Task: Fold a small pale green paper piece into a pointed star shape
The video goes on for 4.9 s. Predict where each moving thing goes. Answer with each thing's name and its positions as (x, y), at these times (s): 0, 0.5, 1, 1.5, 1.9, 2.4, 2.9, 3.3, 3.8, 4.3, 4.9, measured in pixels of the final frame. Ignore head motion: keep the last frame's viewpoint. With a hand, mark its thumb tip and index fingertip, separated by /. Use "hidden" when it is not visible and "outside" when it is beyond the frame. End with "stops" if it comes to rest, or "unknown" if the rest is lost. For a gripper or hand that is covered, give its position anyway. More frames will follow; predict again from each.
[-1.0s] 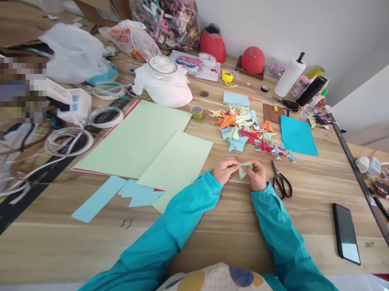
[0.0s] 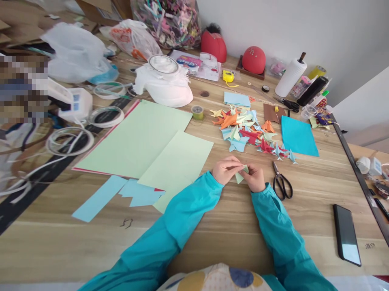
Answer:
small pale green folded paper: (241, 174) (239, 175) (241, 172) (240, 174) (239, 174) (243, 170) (244, 170) (243, 170) (243, 170) (241, 165) (241, 165)
left hand: (244, 168)/(245, 167) (243, 167)/(244, 167) (240, 164)/(244, 163) (243, 166)/(245, 165) (239, 161)/(243, 160) (242, 166)/(245, 164) (239, 164)/(243, 163) (242, 165)/(244, 164) (241, 166)/(244, 164) (239, 161)/(239, 158) (241, 163)/(241, 161)
right hand: (238, 172)/(240, 170) (237, 172)/(237, 171) (240, 170)/(241, 168) (237, 172)/(239, 171) (238, 171)/(239, 170) (242, 168)/(245, 165) (243, 168)/(246, 165) (243, 168)/(247, 165) (243, 168)/(246, 165) (253, 163)/(246, 162) (246, 166)/(244, 164)

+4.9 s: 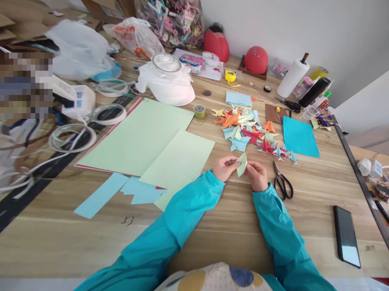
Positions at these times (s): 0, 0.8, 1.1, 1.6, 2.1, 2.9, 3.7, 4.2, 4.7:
small pale green folded paper: (242, 165) (241, 166) (241, 166) (241, 167) (237, 172) (239, 173) (240, 171) (241, 165) (239, 161)
left hand: (242, 163)/(242, 161) (243, 166)/(243, 163) (243, 166)/(243, 164) (244, 166)/(243, 164) (247, 170)/(245, 168) (234, 152)/(242, 164) (237, 155)/(242, 167) (244, 163)/(241, 166) (240, 159)/(238, 163)
right hand: (247, 165)/(245, 164) (246, 167)/(245, 167) (246, 167)/(245, 167) (246, 167)/(246, 167) (240, 171)/(242, 173) (242, 172)/(245, 174) (244, 171)/(247, 173) (243, 167)/(243, 175) (237, 172)/(236, 180)

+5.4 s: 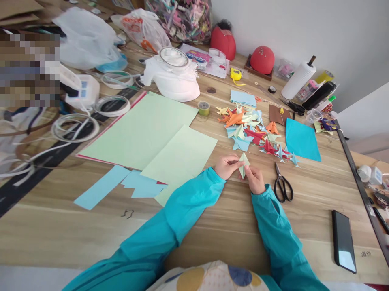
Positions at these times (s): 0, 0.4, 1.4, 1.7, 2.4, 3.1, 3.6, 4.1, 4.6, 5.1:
small pale green folded paper: (244, 165) (241, 160) (241, 162) (239, 164) (239, 167) (237, 165) (238, 168) (238, 173) (241, 173) (242, 172)
right hand: (245, 167)/(240, 177) (240, 170)/(239, 178) (240, 171)/(239, 178) (238, 172)/(239, 180) (238, 176)/(240, 184) (236, 173)/(240, 183) (237, 173)/(242, 182) (238, 173)/(247, 184) (241, 172)/(244, 184) (242, 170)/(243, 183)

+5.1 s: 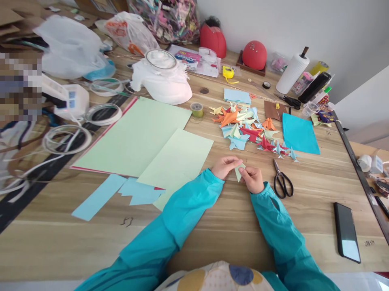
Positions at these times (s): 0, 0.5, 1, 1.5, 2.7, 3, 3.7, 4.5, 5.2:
small pale green folded paper: (239, 171) (242, 172) (244, 161) (243, 160) (249, 169) (249, 168) (253, 166) (252, 165) (250, 170)
left hand: (242, 162)/(241, 165) (246, 167)/(243, 170) (242, 161)/(239, 167) (241, 158)/(238, 166) (249, 174)/(244, 181) (249, 175)/(244, 181) (250, 174)/(243, 180) (249, 171)/(244, 178) (250, 176)/(242, 182)
right hand: (240, 169)/(242, 182) (246, 164)/(243, 178) (242, 167)/(241, 177) (240, 168)/(241, 178) (255, 160)/(252, 173) (255, 160)/(253, 172) (246, 164)/(248, 169) (243, 168)/(246, 170) (250, 162)/(248, 168)

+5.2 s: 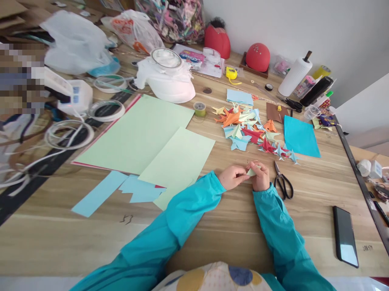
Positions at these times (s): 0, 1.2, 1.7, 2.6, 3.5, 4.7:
small pale green folded paper: (251, 171) (246, 163) (247, 163) (243, 166) (242, 164) (245, 163)
left hand: (251, 177)/(243, 183) (245, 165)/(247, 154) (245, 165)/(246, 158) (243, 162)/(243, 156) (243, 162)/(242, 161) (244, 163)/(245, 158)

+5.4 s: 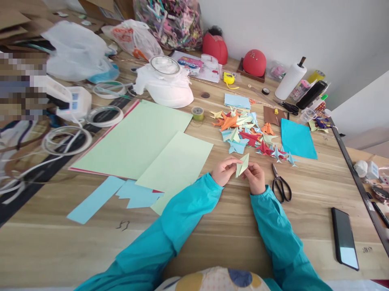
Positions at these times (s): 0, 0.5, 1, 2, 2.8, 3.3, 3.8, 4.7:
small pale green folded paper: (243, 166) (242, 167) (243, 165) (243, 160) (243, 161) (242, 163) (242, 165) (240, 179)
left hand: (240, 165)/(244, 164) (242, 168)/(243, 161) (240, 167)/(243, 164) (243, 158)/(241, 155) (243, 160)/(240, 158) (243, 160)/(241, 160) (243, 159)/(243, 158) (242, 178)/(242, 173)
right hand: (244, 168)/(244, 167) (245, 167)/(245, 167) (253, 165)/(247, 161) (244, 159)/(245, 163) (246, 158)/(246, 165) (244, 159)/(246, 167) (244, 161)/(245, 168) (245, 174)/(245, 182)

